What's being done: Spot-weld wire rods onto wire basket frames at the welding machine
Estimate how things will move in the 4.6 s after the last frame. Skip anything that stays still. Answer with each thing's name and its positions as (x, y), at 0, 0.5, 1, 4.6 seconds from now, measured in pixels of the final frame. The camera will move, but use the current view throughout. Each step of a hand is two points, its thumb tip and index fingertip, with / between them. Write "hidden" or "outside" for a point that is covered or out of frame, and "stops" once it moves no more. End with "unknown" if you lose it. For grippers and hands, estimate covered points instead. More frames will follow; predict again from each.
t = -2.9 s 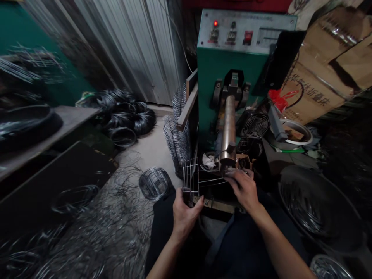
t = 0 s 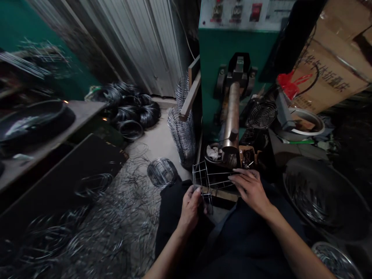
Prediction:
wire basket frame: (204, 184) (199, 174) (198, 169) (177, 175)
left hand: (201, 187)/(202, 192) (197, 178)/(197, 183) (195, 174)/(196, 177) (178, 182)/(176, 175)
right hand: (235, 182)/(229, 179) (230, 172)/(223, 169) (228, 169)/(223, 166) (302, 207)/(301, 204)

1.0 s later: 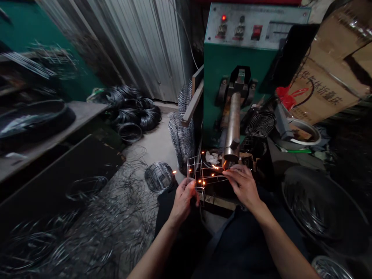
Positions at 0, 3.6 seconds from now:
wire basket frame: (199, 175) (178, 181)
left hand: (195, 180)/(196, 184) (179, 188)/(177, 180)
right hand: (228, 176)/(223, 173) (301, 218)/(300, 215)

